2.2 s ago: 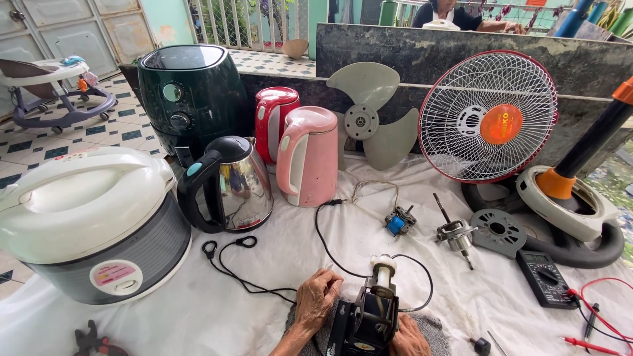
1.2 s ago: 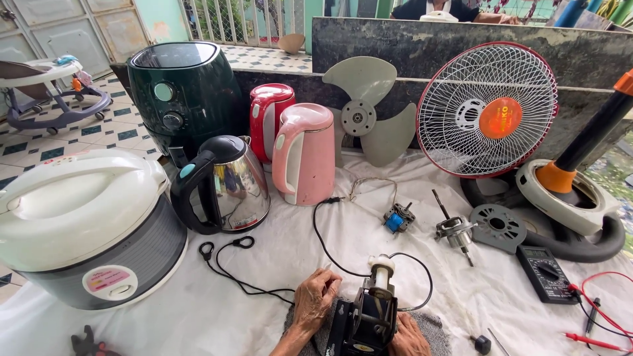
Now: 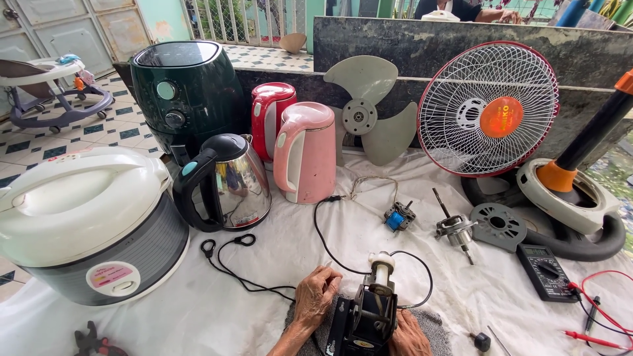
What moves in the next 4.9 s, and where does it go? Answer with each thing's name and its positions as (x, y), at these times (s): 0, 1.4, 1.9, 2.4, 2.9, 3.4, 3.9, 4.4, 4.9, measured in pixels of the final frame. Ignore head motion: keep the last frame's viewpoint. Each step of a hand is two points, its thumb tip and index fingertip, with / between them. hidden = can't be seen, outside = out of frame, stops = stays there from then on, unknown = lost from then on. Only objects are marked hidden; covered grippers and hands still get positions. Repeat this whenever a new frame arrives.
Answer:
left hand: (338, 278)/(339, 283) (338, 278)/(339, 282) (337, 277)/(339, 281) (337, 278)/(339, 281) (337, 278)/(339, 282) (336, 276)/(338, 277) (332, 270)/(335, 268) (332, 271)/(336, 269) (325, 266)/(328, 262)
right hand: (382, 331)/(385, 307) (382, 333)/(378, 317) (380, 329)/(380, 307) (381, 332)/(378, 310) (383, 334)/(378, 310) (389, 332)/(381, 322) (393, 327)/(388, 300) (408, 312)/(401, 304) (420, 310)/(440, 285)

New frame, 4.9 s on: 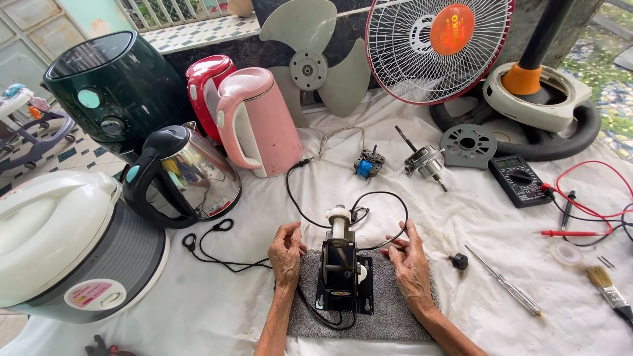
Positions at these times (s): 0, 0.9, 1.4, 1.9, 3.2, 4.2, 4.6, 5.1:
left hand: (297, 230)/(300, 225) (276, 232)/(275, 223) (276, 234)/(275, 226) (276, 233)/(276, 226) (291, 236)/(292, 228) stops
right hand: (392, 247)/(409, 219) (381, 246)/(388, 216) (362, 220)/(359, 216) (350, 207)/(345, 194) (353, 221)/(338, 205) (341, 295)/(351, 251) (344, 295)/(354, 256) (343, 297)/(357, 254)

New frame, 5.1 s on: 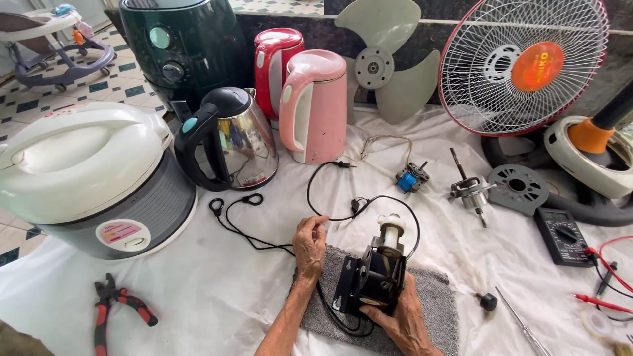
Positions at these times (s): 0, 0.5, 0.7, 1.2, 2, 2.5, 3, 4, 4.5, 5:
small black knob screw: (488, 302) (488, 302) (488, 302) (488, 302) (488, 302) (488, 302) (488, 302) (488, 302) (482, 301) (429, 299)
right hand: (364, 306)/(387, 267) (365, 305)/(387, 266) (364, 305)/(386, 267) (365, 305)/(387, 266) (368, 305)/(386, 265) (373, 308)/(401, 257) (374, 305)/(402, 266) (508, 321)/(515, 299) (477, 312)/(475, 289) (413, 306)/(424, 267)

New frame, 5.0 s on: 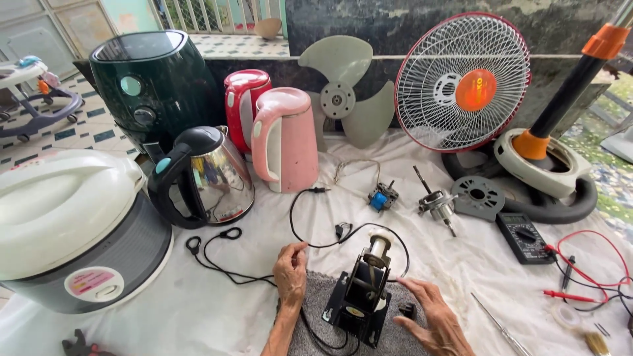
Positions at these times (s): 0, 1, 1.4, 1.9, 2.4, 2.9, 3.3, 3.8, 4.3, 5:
small black knob screw: (408, 311) (408, 312) (409, 312) (398, 343) outside (294, 320) (289, 325) (285, 327) (283, 325) (285, 305)
left hand: (300, 252)/(306, 246) (299, 254)/(305, 247) (300, 253)/(305, 246) (300, 253)/(305, 245) (299, 252)/(305, 244) (289, 304)/(298, 295) (295, 336)/(292, 318) (286, 336)/(286, 315) (276, 325)/(273, 322) (292, 315)/(289, 293)
right hand: (394, 320)/(400, 280) (377, 325)/(374, 254) (410, 324)/(400, 303) (392, 350)/(384, 341) outside/(278, 347) (296, 322)/(294, 308) (297, 325)/(298, 321) (296, 330)/(294, 318) (289, 342)/(291, 321) (294, 331)/(297, 316)

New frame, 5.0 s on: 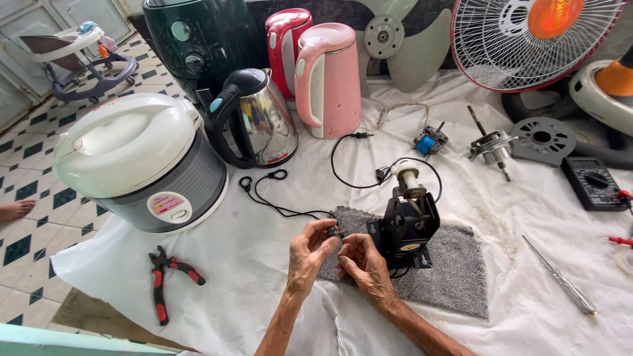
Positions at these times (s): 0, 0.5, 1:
small black knob screw: (333, 231) (354, 205) (345, 202)
left hand: (340, 240)/(337, 222) (356, 206)/(359, 199) (350, 204)/(348, 197)
right hand: (341, 257)/(344, 244) (337, 272)/(340, 277) (380, 249)/(440, 218)

